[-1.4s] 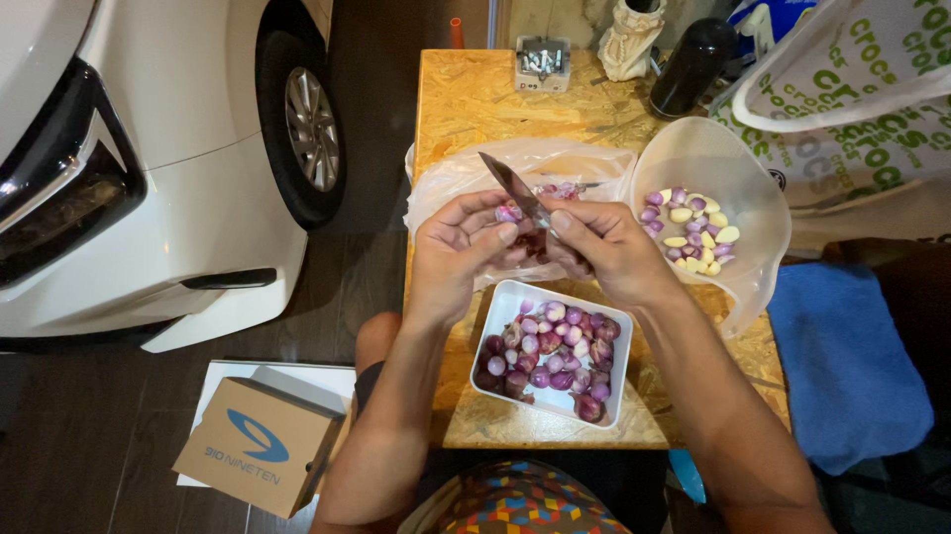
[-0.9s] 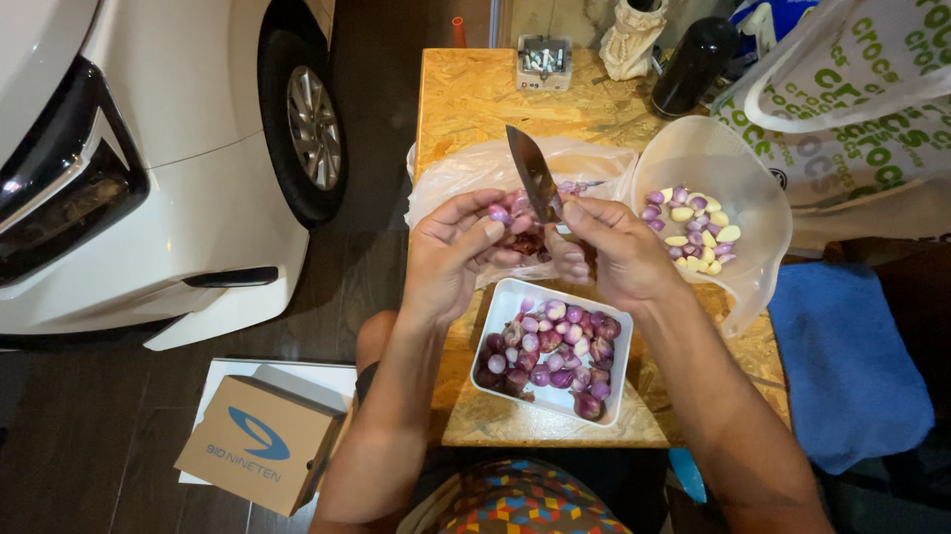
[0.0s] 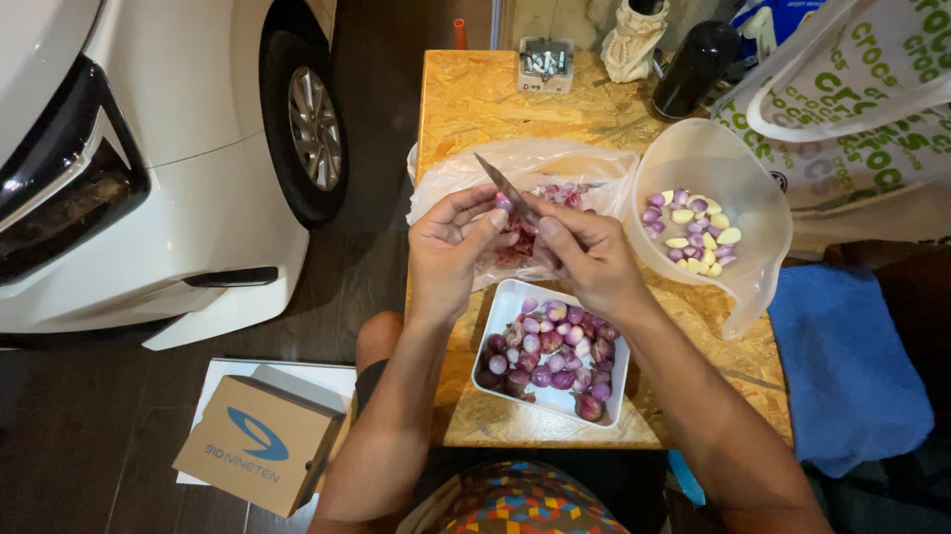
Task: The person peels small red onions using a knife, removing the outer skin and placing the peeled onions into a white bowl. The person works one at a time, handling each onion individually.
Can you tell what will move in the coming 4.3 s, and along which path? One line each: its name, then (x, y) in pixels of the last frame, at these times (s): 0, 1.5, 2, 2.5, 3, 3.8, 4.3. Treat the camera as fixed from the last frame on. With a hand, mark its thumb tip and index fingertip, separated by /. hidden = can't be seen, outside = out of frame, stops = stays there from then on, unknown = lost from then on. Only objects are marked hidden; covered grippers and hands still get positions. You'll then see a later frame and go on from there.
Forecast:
kitchen knife: (514, 196) (567, 188) (524, 209) (526, 220) (525, 199) (571, 173) (567, 181)
right hand: (543, 223)/(518, 196) (562, 206)/(556, 195) (547, 234)/(537, 180) (544, 236)/(523, 199) (551, 224)/(527, 200) (593, 192)/(558, 183) (547, 207)/(549, 204)

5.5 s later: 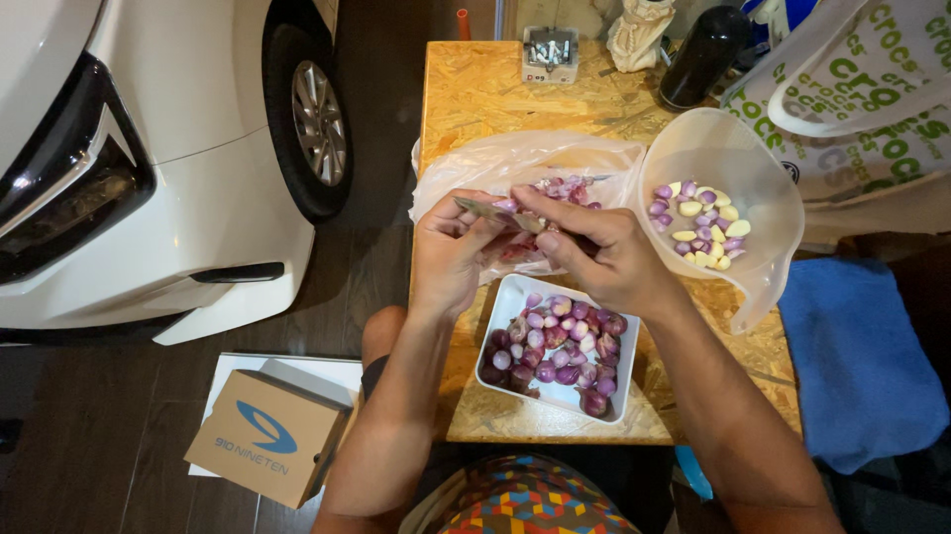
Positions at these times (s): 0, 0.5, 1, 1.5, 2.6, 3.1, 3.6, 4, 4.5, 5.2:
kitchen knife: (508, 217) (507, 217) (529, 191) (544, 183) (505, 220) (541, 194) (553, 204) (517, 212) (528, 201) (577, 180)
small pale purple onion: (504, 206) (506, 204) (514, 206) (507, 206) (505, 211) (521, 221) (515, 217) (514, 221) (515, 210) (500, 199)
left hand: (493, 213)/(496, 201) (496, 216)/(495, 203) (503, 216)/(506, 192) (496, 217)/(502, 188) (498, 220)/(507, 204) (512, 232)/(513, 203) (506, 233)/(508, 203) (506, 226)/(509, 198) (513, 226)/(512, 190) (479, 202)/(507, 186)
right hand: (541, 242)/(524, 192) (541, 238)/(519, 195) (564, 219)/(539, 199) (578, 207)/(545, 197) (548, 239)/(531, 202) (572, 219)/(548, 198) (567, 228)/(547, 189) (551, 236)/(533, 197) (566, 226)/(540, 206) (577, 204)/(573, 193)

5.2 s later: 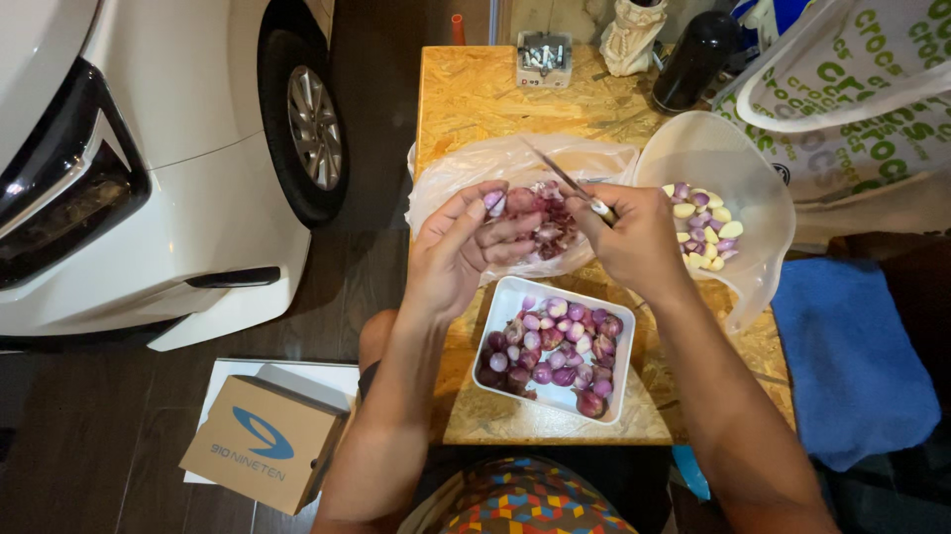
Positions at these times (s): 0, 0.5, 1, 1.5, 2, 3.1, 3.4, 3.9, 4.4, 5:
kitchen knife: (571, 182) (567, 186) (549, 201) (598, 217) (589, 194) (522, 223) (526, 220) (530, 225) (524, 227) (516, 201)
small pale purple onion: (495, 202) (566, 303) (556, 305) stops
small red onion: hidden hidden hidden (540, 315) (515, 218) (515, 203) (516, 202) (522, 206) (521, 203) (525, 210)
small red onion: hidden hidden hidden (530, 323) (512, 232) hidden hidden hidden hidden hidden
left hand: (474, 204)/(501, 189) (553, 316)/(563, 282) (540, 355)/(541, 349) (524, 338)/(519, 317) (533, 251)/(530, 207) (504, 225)/(518, 194) (508, 229)/(519, 193) (518, 233)/(527, 194) (521, 234)/(526, 192) (529, 232)/(543, 205)
right hand: (572, 206)/(567, 195) (565, 202)/(581, 198) (563, 218)/(571, 206) (572, 211)/(576, 212) (579, 237)/(562, 252) (549, 242)/(535, 190) (555, 240)/(537, 192) (561, 245)/(537, 194) (553, 249)/(539, 196) (556, 229)/(543, 197)

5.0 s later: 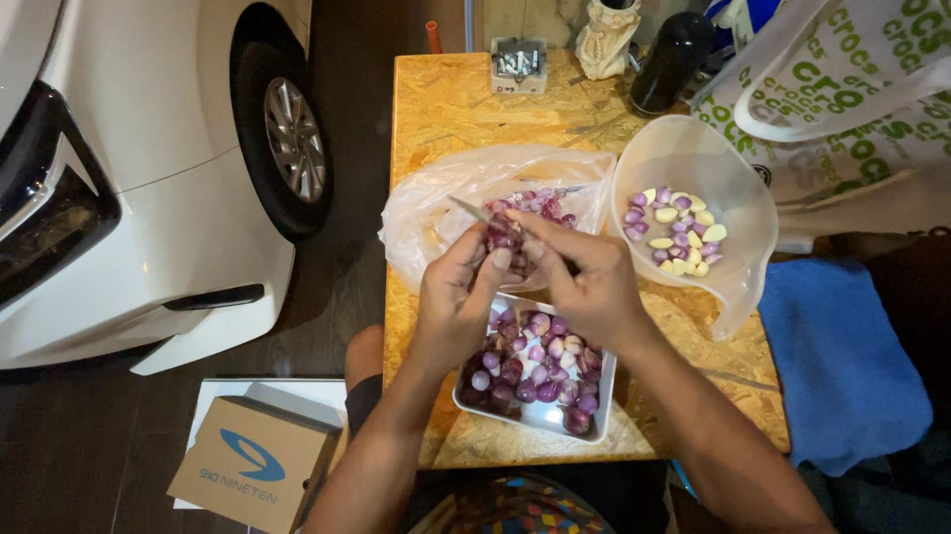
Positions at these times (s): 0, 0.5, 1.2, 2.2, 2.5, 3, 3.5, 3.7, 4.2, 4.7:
kitchen knife: (490, 221) (506, 207) (516, 193) (528, 197) (523, 194) (525, 194) (538, 188) (550, 193) (510, 210) (489, 226)
small red onion: (499, 231) (497, 219) (498, 206) (482, 219) (481, 212) (474, 212) (467, 215) (472, 211) (484, 218) (490, 216)
small red onion: hidden hidden (486, 285) (461, 287) (464, 288) (462, 286) (464, 285) (465, 285) (467, 285) hidden
left hand: (504, 255)/(517, 226) (492, 233)/(514, 221) (497, 215)/(508, 212) (480, 221)/(501, 207) (473, 217)/(493, 196) (460, 208)/(486, 204) (460, 214)/(475, 206) (460, 215)/(479, 206) (483, 227)/(484, 206) (483, 229)/(499, 232)
right hand: (533, 249)/(519, 216) (537, 232)/(520, 207) (543, 217)/(522, 194) (552, 211)/(522, 209) (547, 210)/(523, 193) (545, 214)/(522, 192) (558, 210)/(537, 189) (543, 220)/(536, 199) (532, 234)/(522, 183) (523, 248)/(502, 205)

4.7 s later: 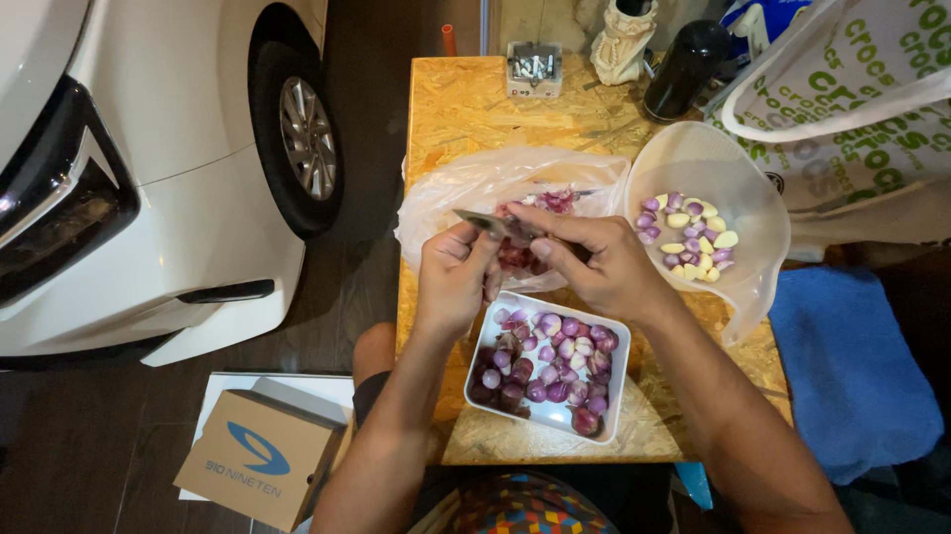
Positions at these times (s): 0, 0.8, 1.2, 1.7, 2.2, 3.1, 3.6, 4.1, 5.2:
kitchen knife: (502, 227) (492, 225) (498, 228) (490, 226) (508, 217) (510, 235) (549, 197) (534, 206) (499, 236)
small red onion: (502, 217) (503, 228) (504, 235) (500, 236) (505, 230) (508, 242) (506, 239) (494, 234) (497, 226)
left hand: (495, 230)/(511, 233) (493, 236)/(507, 231) (498, 241)/(510, 234) (494, 239)/(495, 237) (498, 240)/(505, 222) (507, 246)/(521, 242) (499, 251)/(510, 230) (489, 247)/(501, 220) (491, 241)/(496, 216)
right hand: (536, 249)/(516, 206) (521, 243)/(508, 209) (526, 253)/(507, 207) (518, 255)/(505, 208) (537, 234)/(511, 223) (544, 252)/(517, 230) (585, 214)/(572, 246) (552, 228)/(547, 218) (529, 263)/(513, 211)

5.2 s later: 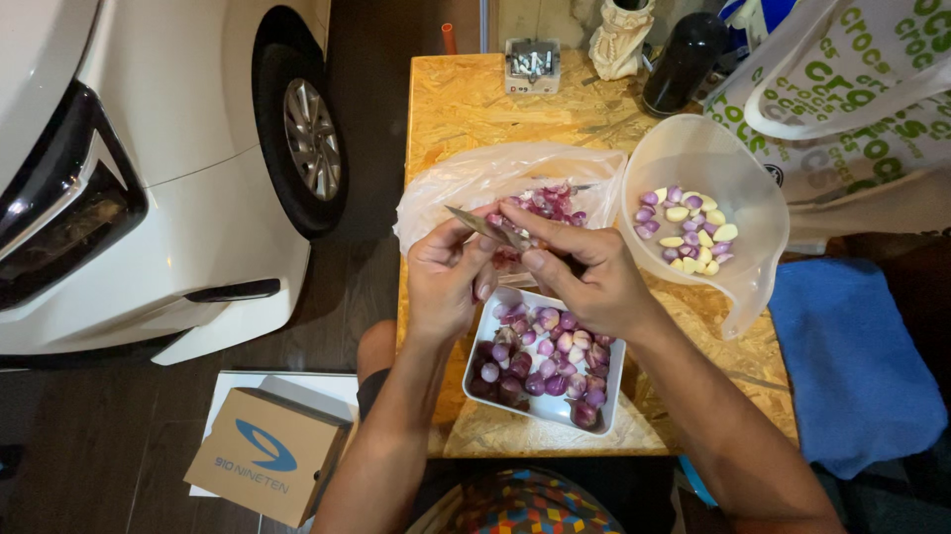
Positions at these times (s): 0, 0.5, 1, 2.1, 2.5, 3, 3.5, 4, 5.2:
kitchen knife: (496, 233) (497, 230) (501, 235) (505, 236) (508, 241) (513, 223) (535, 209) (532, 208) (550, 238)
left hand: (489, 238)/(494, 212) (493, 242)/(497, 223) (497, 243)/(503, 223) (489, 237)/(503, 218) (492, 241)/(504, 222) (493, 237)/(499, 218) (494, 241)/(505, 216) (488, 232)/(493, 219) (410, 182)/(462, 189)
right hand: (527, 259)/(510, 207) (526, 257)/(512, 207) (532, 258)/(514, 212) (542, 258)/(521, 211) (544, 259)/(524, 219) (549, 250)/(528, 224) (566, 229)/(533, 224) (560, 225)/(534, 231) (517, 256)/(519, 223)

